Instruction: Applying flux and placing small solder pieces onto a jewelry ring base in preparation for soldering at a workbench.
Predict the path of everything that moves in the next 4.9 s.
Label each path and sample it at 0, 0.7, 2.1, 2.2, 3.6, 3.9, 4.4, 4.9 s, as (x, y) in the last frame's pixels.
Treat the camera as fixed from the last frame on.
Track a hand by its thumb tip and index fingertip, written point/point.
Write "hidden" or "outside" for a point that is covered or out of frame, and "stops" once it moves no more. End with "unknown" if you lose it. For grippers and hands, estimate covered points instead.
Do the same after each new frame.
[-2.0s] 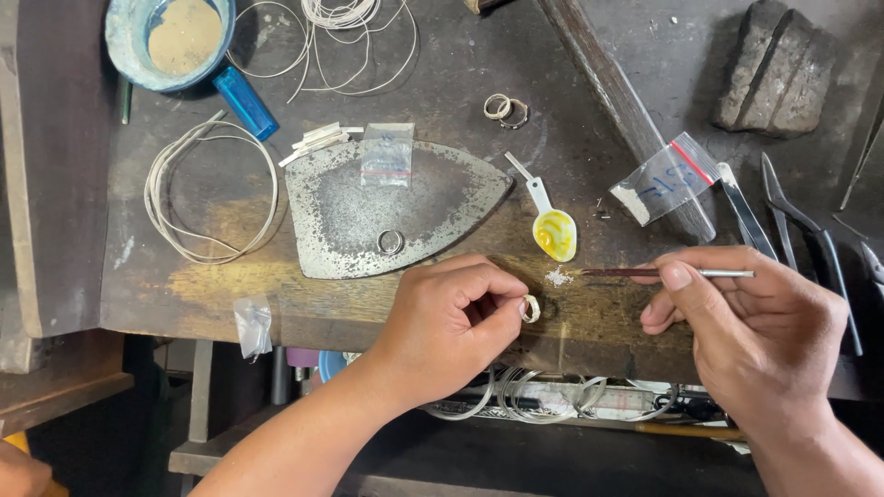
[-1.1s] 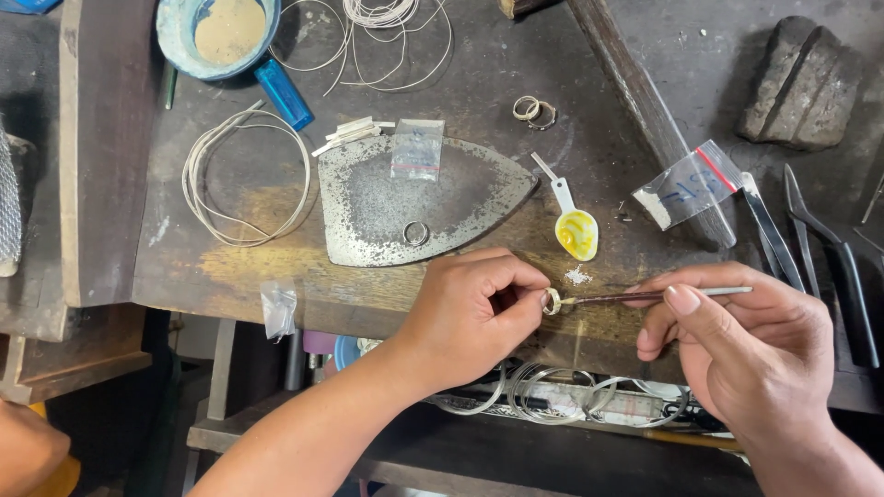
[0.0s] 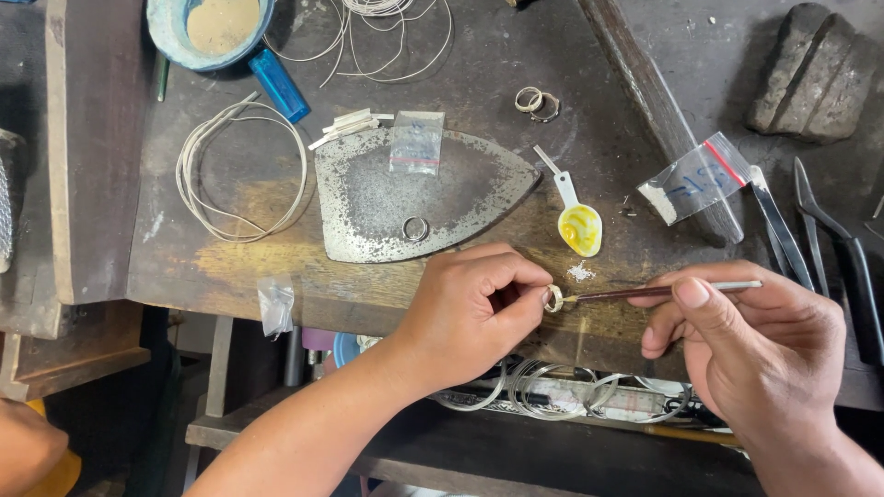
right hand: (685, 289)/(667, 290) (680, 304)/(662, 292) (693, 307)/(673, 291) (699, 299)/(682, 288) (671, 281)/(666, 271) (670, 283)/(665, 272) (688, 305)/(671, 293) (680, 308)/(663, 289)

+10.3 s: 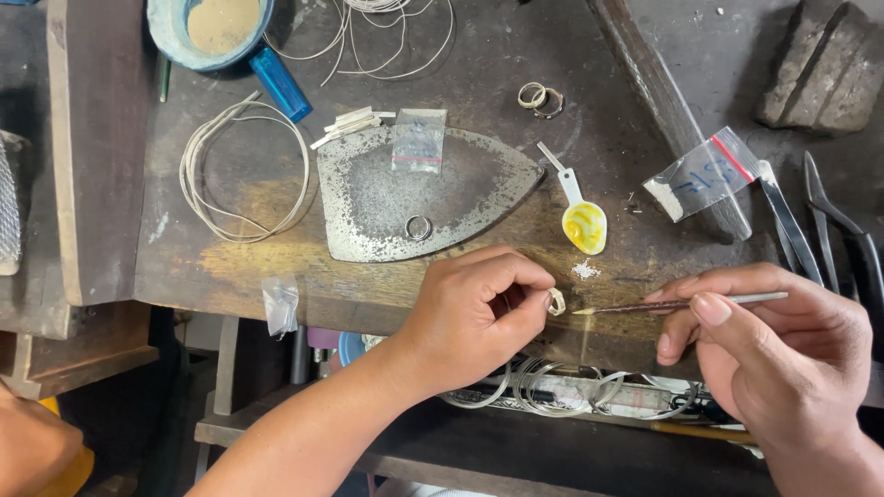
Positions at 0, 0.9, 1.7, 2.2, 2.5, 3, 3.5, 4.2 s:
silver ring base: (555, 302) (558, 304) (567, 289) (567, 288) (567, 289) (558, 290) (557, 301) (557, 300)
left hand: (545, 292)/(547, 296) (547, 296)/(552, 297) (554, 290)/(559, 281) (553, 292)/(558, 279) (553, 292)/(558, 283) (547, 288)/(553, 275) (550, 291)/(561, 282) (548, 291)/(560, 282)
right hand: (705, 305)/(684, 299) (707, 298)/(693, 293) (718, 294)/(699, 289) (709, 293)/(689, 288) (706, 292)/(690, 286) (716, 292)/(699, 290) (680, 296)/(662, 291) (682, 302)/(669, 293)

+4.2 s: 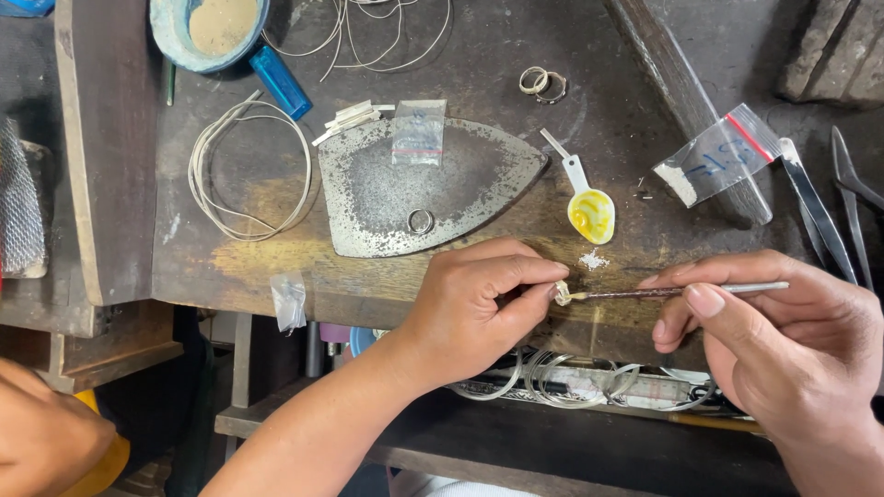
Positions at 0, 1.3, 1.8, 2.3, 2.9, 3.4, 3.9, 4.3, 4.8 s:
silver ring base: (562, 293) (562, 295) (561, 295) (562, 296) (561, 296) (560, 296) (561, 295) (542, 272) (512, 253)
thin brown and silver flux brush: (678, 291) (676, 289) (681, 290) (676, 291) (676, 291) (684, 294) (674, 296) (702, 294) (592, 313)
left hand: (553, 283)/(564, 274) (555, 285)/(567, 276) (554, 286)/(566, 277) (555, 287)/(568, 275) (556, 286)/(569, 277) (554, 287)/(570, 276) (555, 285)/(567, 276) (535, 266)/(545, 253) (504, 250)/(517, 236)
right hand: (693, 292)/(680, 283) (690, 288)/(677, 279) (697, 290)/(684, 281) (693, 291)/(679, 282) (691, 287)/(680, 283) (707, 293)/(692, 287) (695, 293)/(682, 287) (735, 297)/(715, 287) (576, 381)/(568, 324)

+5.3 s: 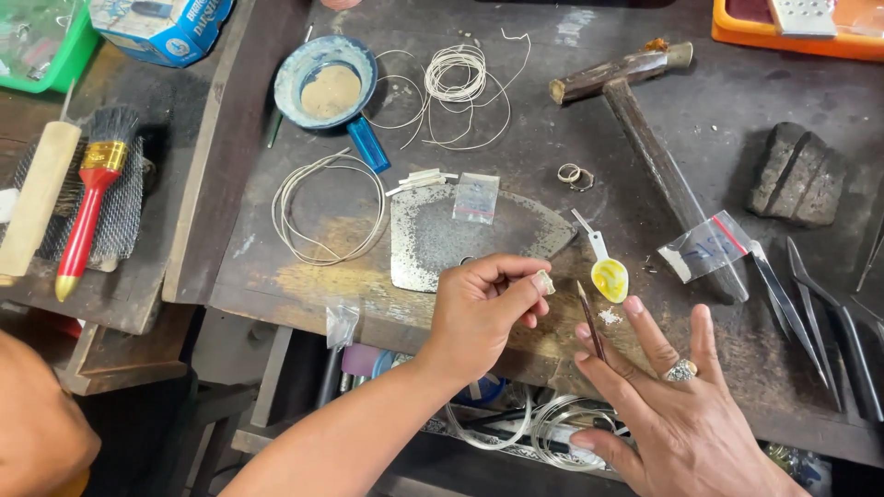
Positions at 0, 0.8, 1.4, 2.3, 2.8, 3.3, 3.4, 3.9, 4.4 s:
silver ring base: (544, 283) (564, 301) (584, 321) (598, 296) (596, 299) (596, 300) (596, 301) (590, 318) (590, 325)
thin brown and silver flux brush: (598, 347) (671, 335) (712, 326) (701, 303) (692, 286) (684, 286) (686, 285) (709, 307) (677, 323)
left hand: (546, 282)/(553, 273) (561, 300)/(569, 289) (575, 317)/(587, 305) (592, 307)/(590, 301) (586, 307)/(589, 296) (586, 305)/(588, 296) (585, 306)/(590, 295) (583, 312)/(597, 304) (582, 316)/(596, 308)
right hand: (574, 440)/(581, 354) (666, 366)/(654, 340) (720, 345)/(694, 318) (710, 297)/(696, 300) (698, 283)/(689, 279) (689, 281)/(684, 277) (690, 281)/(685, 277) (720, 305)/(708, 307) (691, 321)/(680, 318)

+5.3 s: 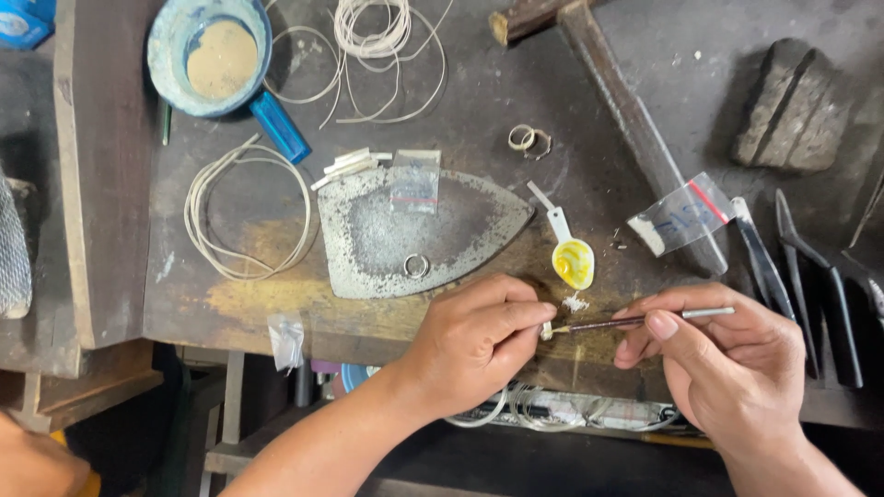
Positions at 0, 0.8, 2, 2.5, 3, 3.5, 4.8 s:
thin brown and silver flux brush: (642, 320) (652, 273) (640, 315) (663, 308) (661, 301) (665, 298) (644, 322)
right hand: (655, 318)/(644, 309) (660, 269)/(651, 263) (652, 312)/(643, 307) (673, 308)/(664, 300) (661, 302)/(659, 287) (665, 295)/(661, 287) (657, 322)/(643, 313)

